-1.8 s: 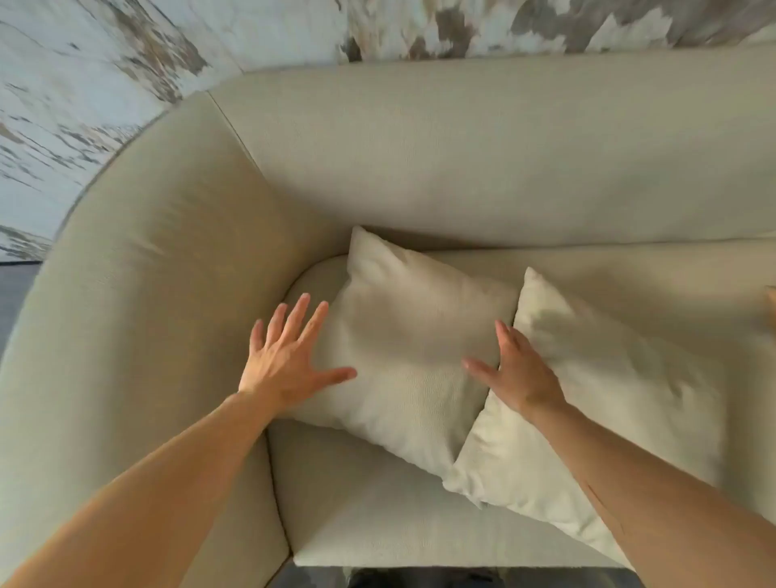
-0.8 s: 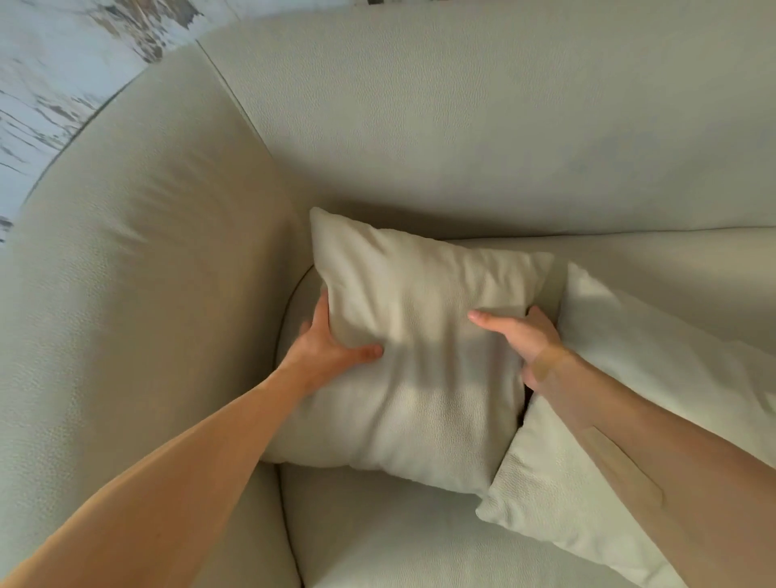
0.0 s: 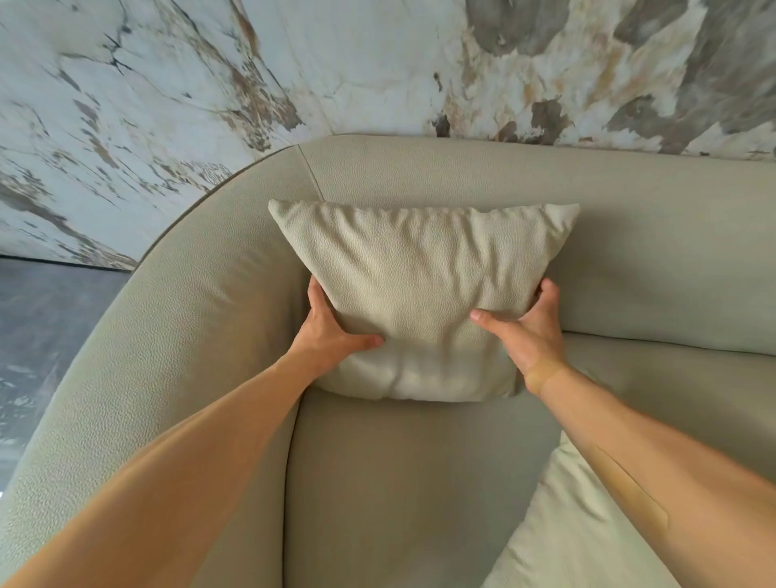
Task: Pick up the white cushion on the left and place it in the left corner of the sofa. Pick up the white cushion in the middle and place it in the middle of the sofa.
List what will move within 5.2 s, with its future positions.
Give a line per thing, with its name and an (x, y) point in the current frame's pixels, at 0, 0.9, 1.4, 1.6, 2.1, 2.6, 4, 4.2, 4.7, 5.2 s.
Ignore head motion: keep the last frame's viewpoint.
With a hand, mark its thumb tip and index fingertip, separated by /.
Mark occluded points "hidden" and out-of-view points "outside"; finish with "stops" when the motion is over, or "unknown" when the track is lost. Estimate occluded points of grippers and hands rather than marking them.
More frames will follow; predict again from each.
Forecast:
white square cushion: (588, 521) (588, 521) (588, 521) (588, 521) (588, 521) (608, 551) (749, 361) (767, 338) outside outside
left hand: (383, 340)/(321, 272) (385, 341)/(325, 270) (468, 412)/(418, 298) (595, 463)/(533, 334) outside/(672, 425) (676, 541)/(589, 441) (766, 424)/(694, 317) (762, 396)/(699, 299) (772, 395)/(711, 300) outside
right hand: (468, 315)/(524, 279) (485, 328)/(534, 279) (656, 438)/(712, 367) outside outside outside outside outside outside outside

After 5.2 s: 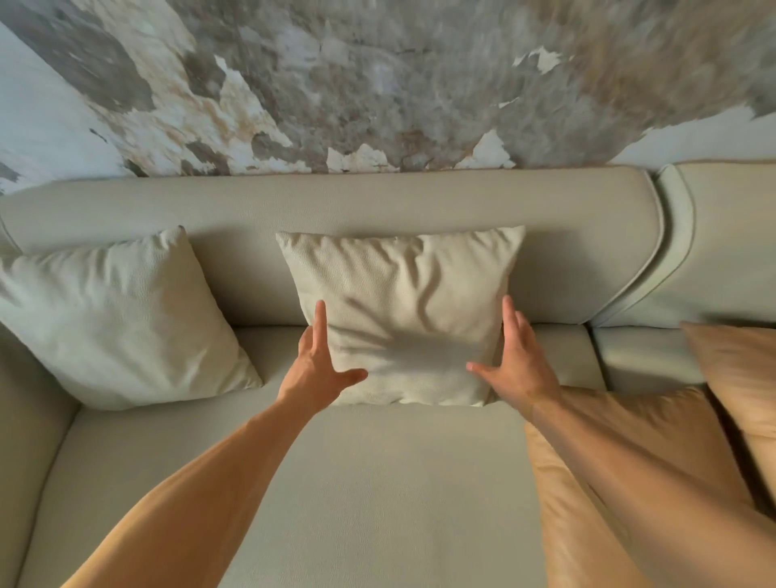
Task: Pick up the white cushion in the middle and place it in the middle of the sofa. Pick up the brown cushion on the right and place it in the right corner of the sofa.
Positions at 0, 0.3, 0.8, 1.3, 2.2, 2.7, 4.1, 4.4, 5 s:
brown leather cushion: (746, 388) (746, 388) (746, 388) (746, 388) (746, 388) (746, 388) (731, 428) (741, 425) outside
left hand: (366, 372)/(320, 301) (380, 408)/(321, 320) (446, 493)/(369, 364) (741, 559)/(604, 402) outside outside outside/(748, 369) outside outside
right hand: (466, 364)/(510, 295) (503, 416)/(545, 337) (663, 561)/(731, 449) outside outside outside outside outside outside

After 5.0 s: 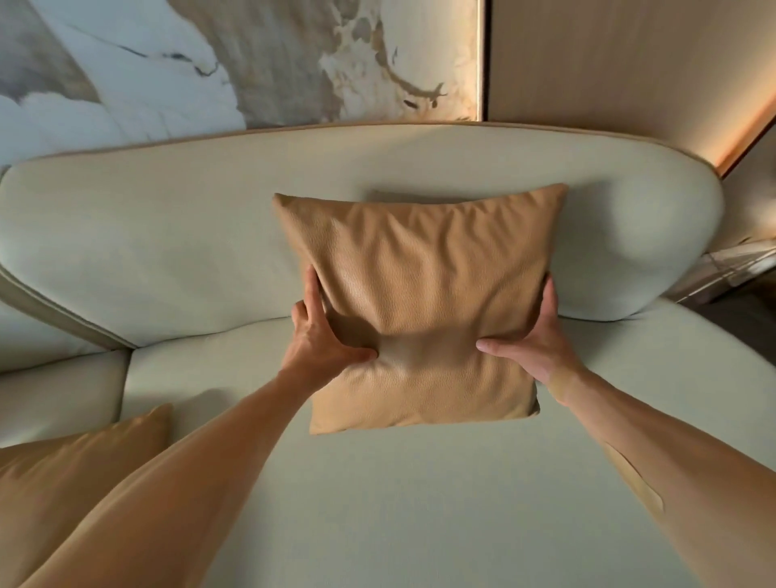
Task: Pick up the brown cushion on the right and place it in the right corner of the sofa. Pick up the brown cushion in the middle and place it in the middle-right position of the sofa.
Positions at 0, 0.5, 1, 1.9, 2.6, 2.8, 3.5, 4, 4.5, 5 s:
brown leather cushion: (424, 310) (453, 315) (440, 314) (477, 332) stops
brown leather cushion: (67, 491) (67, 491) (67, 491) (67, 491) (67, 491) (67, 491) outside (26, 484) (90, 348) (113, 349)
left hand: (374, 359)/(307, 267) (421, 357)/(366, 266) (419, 359)/(369, 271) (217, 428)/(153, 335) outside outside outside outside outside (14, 380)/outside
right hand: (472, 348)/(542, 275) (512, 351)/(576, 287) (508, 337)/(563, 280) (299, 397)/(329, 315) outside/(50, 442) outside/(75, 450) (10, 519)/(126, 438) (64, 449)/(164, 366) (114, 345)/(191, 256) (122, 344)/(183, 259)

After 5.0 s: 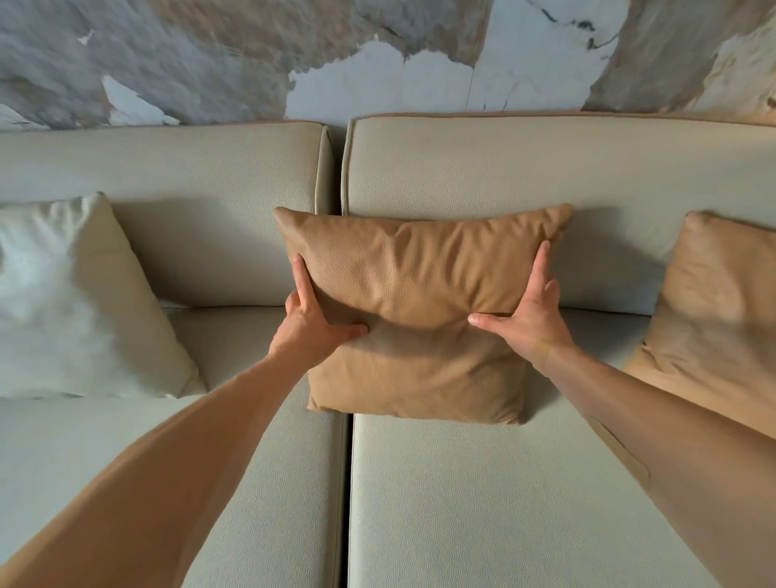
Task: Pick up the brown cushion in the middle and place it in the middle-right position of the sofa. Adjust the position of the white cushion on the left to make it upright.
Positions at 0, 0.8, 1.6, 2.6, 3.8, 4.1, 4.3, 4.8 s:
left hand: (367, 332)/(294, 255) (160, 487)/(83, 259) unknown
right hand: (468, 318)/(545, 245) (420, 465)/(440, 252) unknown

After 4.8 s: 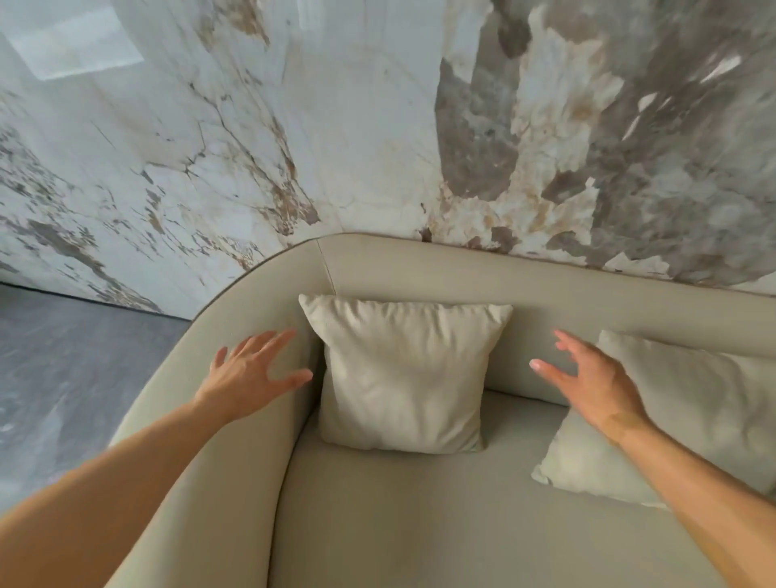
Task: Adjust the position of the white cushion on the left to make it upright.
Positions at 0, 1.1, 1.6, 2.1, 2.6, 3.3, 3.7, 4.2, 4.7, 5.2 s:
white square cushion: (404, 375) (414, 354) (416, 359) (417, 336) (423, 344) (418, 368) (423, 361) (423, 364) (414, 367) (410, 371)
left hand: (310, 371)/(291, 327) (320, 290)/(320, 291) (317, 408)/(320, 405) (331, 417)/(330, 406) (323, 415)/(324, 405) (343, 319)/(335, 304) (342, 313)/(338, 305) (362, 365)/(354, 328) (356, 350)/(341, 324) (378, 364)/(350, 319)
right hand: (531, 360)/(551, 329) (512, 311)/(517, 306) (500, 436)/(506, 420) (460, 436)/(478, 430) (470, 437)/(482, 441) (493, 349)/(509, 338) (511, 338)/(524, 334) (477, 380)/(499, 360) (472, 373)/(488, 364) (477, 388)/(508, 350)

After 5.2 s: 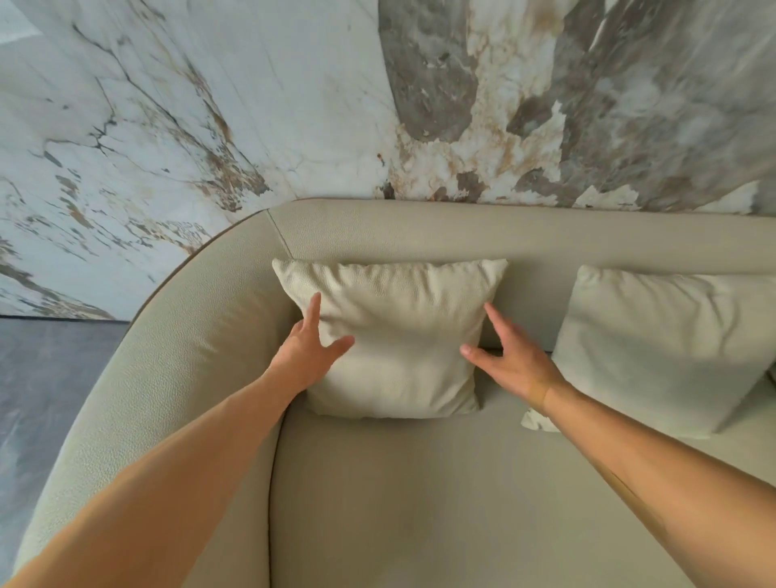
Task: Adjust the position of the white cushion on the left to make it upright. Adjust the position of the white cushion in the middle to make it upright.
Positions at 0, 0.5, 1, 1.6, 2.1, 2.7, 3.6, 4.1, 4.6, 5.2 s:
white square cushion: (655, 352) (655, 352) (655, 352) (655, 352) (655, 352) (632, 344) (662, 351) (670, 356) (666, 343) (643, 334)
left hand: (352, 335)/(315, 291) (427, 380)/(387, 275) outside/(700, 274) outside (748, 379)/(650, 293) (636, 386)/(562, 331) (664, 380)/(595, 325) (638, 278)/(617, 265) (624, 270)/(619, 266) (569, 419)/(547, 392)
right hand: (461, 343)/(488, 300) (647, 392)/(672, 312) outside outside outside (738, 379)/(755, 343) (772, 376)/outside outside outside (732, 445)/(728, 424)

